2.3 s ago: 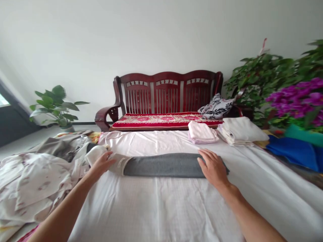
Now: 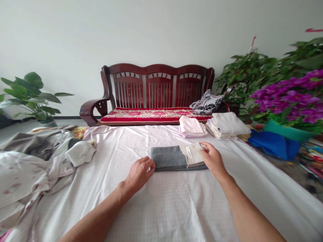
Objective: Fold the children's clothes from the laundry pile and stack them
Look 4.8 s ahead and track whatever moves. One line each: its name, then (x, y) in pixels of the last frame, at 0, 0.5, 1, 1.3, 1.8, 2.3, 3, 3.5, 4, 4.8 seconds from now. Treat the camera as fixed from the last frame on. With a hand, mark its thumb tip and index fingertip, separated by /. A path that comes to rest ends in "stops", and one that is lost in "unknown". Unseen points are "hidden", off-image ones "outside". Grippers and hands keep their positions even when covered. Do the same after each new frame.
gray pants with cream waistband: (179, 158) (180, 159) (179, 159) (178, 159) (180, 158) (181, 158) (180, 158) (180, 160) (181, 159) (154, 155)
left hand: (150, 167)/(153, 170) (150, 172)/(154, 175) (153, 169)/(155, 171) (150, 170)/(154, 171) (150, 168)/(154, 170) (153, 168)/(157, 171) (170, 188)/(173, 168) (153, 155)/(150, 148) (158, 153)/(156, 156) (133, 152)/(131, 154)
right hand: (202, 150)/(200, 142) (201, 152)/(203, 143) (202, 152)/(202, 146) (199, 154)/(200, 145) (202, 154)/(204, 145) (204, 154)/(206, 146) (187, 159)/(187, 147) (203, 152)/(208, 150) (202, 154)/(208, 152) (175, 150)/(177, 139)

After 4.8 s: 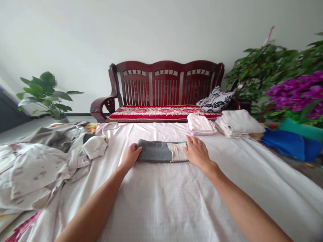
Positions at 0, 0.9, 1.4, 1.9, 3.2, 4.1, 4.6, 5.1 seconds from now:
gray pants with cream waistband: (163, 152) (173, 150) (178, 148) (183, 150) (184, 143) (195, 129) hidden hidden
left hand: (142, 148)/(140, 150) (170, 137)/(171, 135) (171, 145)/(172, 138) (179, 152)/(179, 142) (179, 138)/(178, 136) (168, 144)/(163, 140) (167, 149)/(165, 142) (167, 149)/(165, 142)
right hand: (183, 147)/(185, 137) (175, 138)/(170, 139) unknown

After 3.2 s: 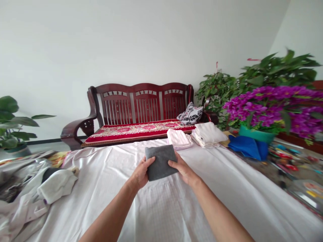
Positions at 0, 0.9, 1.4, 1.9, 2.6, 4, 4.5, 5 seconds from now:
gray pants with cream waistband: (161, 162) (171, 145) hidden hidden (177, 137) stops
pale pink printed long-sleeve shirt: (6, 215) (6, 215) (6, 215) (6, 215) (6, 215) (6, 215) outside outside
left hand: (156, 157)/(156, 155) (147, 165)/(144, 160) (147, 170)/(145, 163) (147, 170)/(146, 163) (146, 172)/(148, 165) (63, 181)/(61, 170) outside outside
right hand: (169, 162)/(167, 150) (177, 139)/(178, 138) unknown

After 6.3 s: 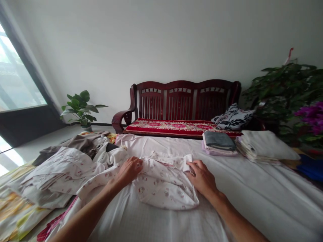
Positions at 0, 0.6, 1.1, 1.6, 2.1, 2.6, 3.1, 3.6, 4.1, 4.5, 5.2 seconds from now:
pale pink printed long-sleeve shirt: (164, 182) (168, 181) (166, 181) (167, 181) (166, 183) (164, 182) (167, 176) (176, 159) (189, 181) (176, 183) (170, 190)
left hand: (141, 166)/(143, 164) (141, 163)/(141, 163) (140, 164)/(141, 163) (140, 164)/(142, 164) (140, 164)/(141, 164) (139, 164)/(137, 163) (141, 149)/(136, 153) (136, 126)/(133, 128) (135, 122)/(130, 124) (145, 146)/(145, 147) (163, 168)/(162, 157)
right hand: (189, 171)/(186, 163) (207, 166)/(203, 158) (198, 173)/(187, 161) (204, 160)/(201, 159) (207, 156)/(202, 164) (191, 166)/(194, 168) (198, 154)/(197, 157) (240, 120)/(236, 124) (226, 110)/(223, 113) (197, 141)/(196, 143) (183, 166)/(183, 157)

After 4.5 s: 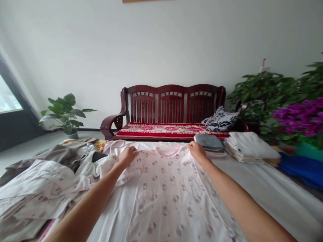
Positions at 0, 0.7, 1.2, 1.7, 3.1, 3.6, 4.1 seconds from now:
pale pink printed long-sleeve shirt: (169, 192) (164, 200) stops
small white garment: (105, 165) (105, 165) (91, 171) (89, 156) (102, 171) stops
left hand: (136, 153)/(136, 154) (156, 175)/(155, 164) (116, 166)/(124, 158) (85, 157)/(92, 151) (37, 223)/(52, 207) (136, 176)/(137, 168) (128, 172)/(132, 164)
right hand: (189, 145)/(188, 147) (177, 172)/(176, 162) (171, 188)/(169, 176) (170, 190)/(169, 177) (170, 191)/(169, 178) (170, 191)/(169, 178) (178, 187)/(179, 174)

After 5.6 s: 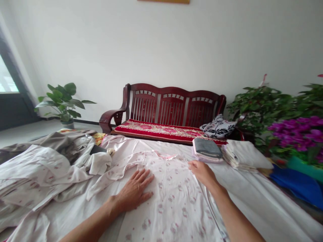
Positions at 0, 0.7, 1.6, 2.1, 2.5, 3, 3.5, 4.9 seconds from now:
pale pink printed long-sleeve shirt: (167, 196) (167, 191) (164, 184) (165, 184) (164, 182) (165, 185) (163, 195) (166, 192)
left hand: (151, 195)/(155, 177) (150, 184)/(154, 178) (152, 152)/(149, 153) (153, 152)/(148, 154) (152, 147)/(152, 148) (159, 158)/(158, 151) (161, 168)/(158, 157) (153, 150)/(154, 144)
right hand: (191, 165)/(188, 165) (183, 157)/(183, 158) (182, 153)/(182, 156) (182, 151)/(182, 154) (182, 151)/(183, 155) (174, 158)/(174, 152) (170, 167)/(173, 158) (171, 177)/(167, 169)

